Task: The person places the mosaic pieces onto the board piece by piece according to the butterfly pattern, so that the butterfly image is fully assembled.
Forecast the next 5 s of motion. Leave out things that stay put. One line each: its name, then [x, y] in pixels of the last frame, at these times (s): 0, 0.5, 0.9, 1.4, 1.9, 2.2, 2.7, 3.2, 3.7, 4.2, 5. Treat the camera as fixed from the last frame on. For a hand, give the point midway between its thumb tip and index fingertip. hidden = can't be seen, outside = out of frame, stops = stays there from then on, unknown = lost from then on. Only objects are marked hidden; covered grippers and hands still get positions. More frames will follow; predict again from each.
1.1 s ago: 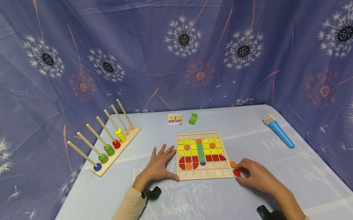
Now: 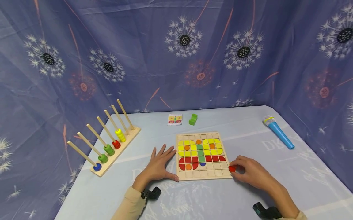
red quarter-circle mosaic piece: [232, 169] [219, 166] [211, 165] stops
orange round mosaic piece: [233, 165] [233, 165] [233, 165] [233, 165] [233, 165] [233, 165] [233, 163] [223, 163] [217, 164] stops
right hand: [232, 173] [219, 170] [211, 169] [213, 166] [233, 165] [235, 168] [233, 166] [223, 166] [218, 167] [223, 167] [266, 176]

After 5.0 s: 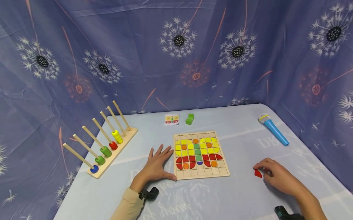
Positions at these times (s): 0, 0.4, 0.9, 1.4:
red quarter-circle mosaic piece: [258, 174] [251, 172] [234, 165] [222, 163]
right hand: [261, 173] [252, 174] [235, 169] [223, 165]

